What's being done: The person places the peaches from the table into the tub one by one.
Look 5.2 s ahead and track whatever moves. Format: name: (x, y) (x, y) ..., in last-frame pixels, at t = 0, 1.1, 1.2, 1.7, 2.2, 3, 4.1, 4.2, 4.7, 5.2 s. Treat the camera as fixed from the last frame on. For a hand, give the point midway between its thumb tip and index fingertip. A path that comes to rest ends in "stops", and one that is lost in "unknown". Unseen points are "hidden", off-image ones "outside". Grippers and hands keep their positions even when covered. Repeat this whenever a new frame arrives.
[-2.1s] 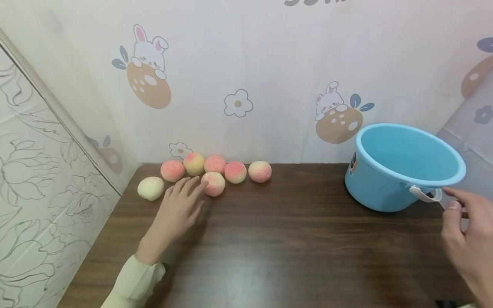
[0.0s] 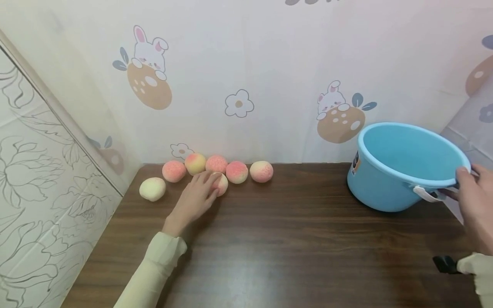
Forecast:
light blue plastic tub: (405, 167) (390, 171) (388, 172) (381, 178) (378, 184) (362, 196) (336, 209) (332, 211) (321, 217) (320, 217)
right hand: (475, 164) (452, 165) (449, 165) (447, 164) (441, 167) (417, 175) (383, 183) (381, 184) (367, 187) (365, 187)

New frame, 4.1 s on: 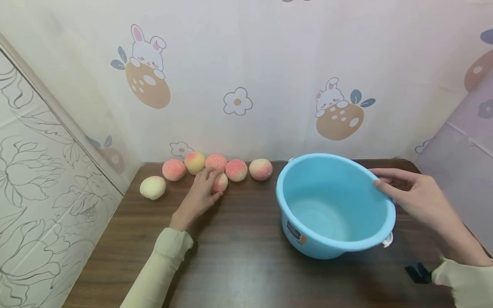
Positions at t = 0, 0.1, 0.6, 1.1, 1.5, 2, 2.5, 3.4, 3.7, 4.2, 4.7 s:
light blue plastic tub: (334, 206) (331, 208) (319, 213) (318, 214) (310, 214) stops
speckled pink and cream peach: (218, 182) (218, 182) (218, 182) (219, 182) (222, 179) (230, 172) (244, 165) (304, 187) (312, 193) (315, 208) (320, 225)
left hand: (229, 183) (229, 183) (229, 182) (230, 182) (232, 179) (241, 172) (257, 167) (319, 192) (327, 198) (329, 216) (335, 236)
right hand: (381, 179) (379, 180) (365, 183) (363, 183) (356, 182) stops

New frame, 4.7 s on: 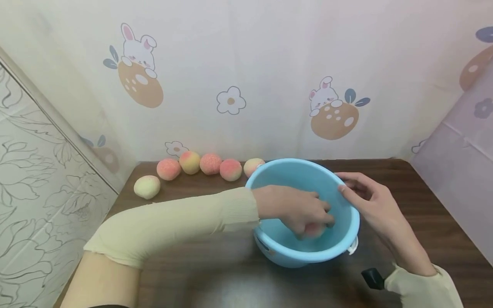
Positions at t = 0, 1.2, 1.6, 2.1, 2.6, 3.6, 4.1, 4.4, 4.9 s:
light blue plastic tub: (301, 213) (301, 210) (301, 211) (300, 211) (297, 213) (290, 214) stops
speckled pink and cream peach: (311, 225) (303, 229) (303, 226) (305, 219) (304, 222) (295, 239) (293, 243) (291, 244) (280, 245)
left hand: (325, 237) (313, 240) (316, 237) (319, 230) (317, 232) (305, 251) (307, 257) (308, 258) (307, 252)
right hand: (347, 182) (346, 182) (345, 183) (345, 183) (341, 183) (334, 184) stops

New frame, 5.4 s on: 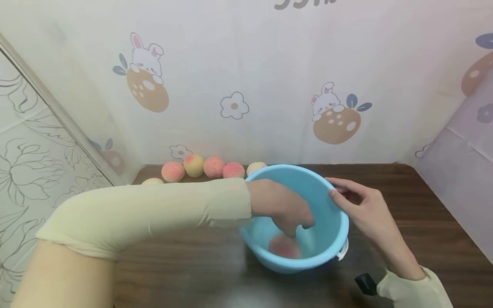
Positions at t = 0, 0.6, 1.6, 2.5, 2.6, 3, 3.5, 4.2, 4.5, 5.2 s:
left hand: (307, 241) (307, 209) (283, 151) (254, 161) (254, 162) (251, 168) (252, 172) (252, 173) (252, 175) (252, 178)

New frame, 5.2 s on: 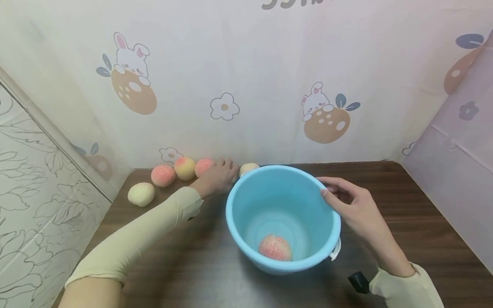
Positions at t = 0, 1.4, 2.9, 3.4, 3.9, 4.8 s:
pink-topped pale green peach: hidden hidden (231, 158) (244, 166) (260, 183) (280, 205)
left hand: (244, 179) (243, 179) (247, 159) (260, 170) (278, 188) (296, 211)

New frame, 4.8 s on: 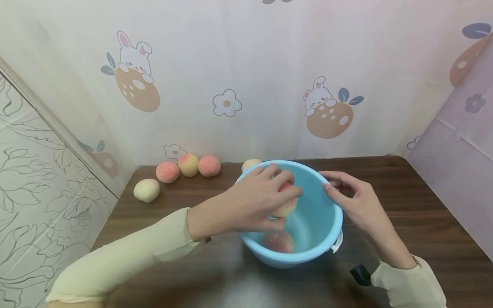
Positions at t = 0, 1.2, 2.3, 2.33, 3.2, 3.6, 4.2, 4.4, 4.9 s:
pink-topped pale green peach: (282, 199) (275, 202) (268, 213) (268, 213) (262, 218) stops
left hand: (298, 206) (292, 209) (286, 219) (286, 218) (291, 198) (294, 180) (278, 156) (270, 151) (249, 144)

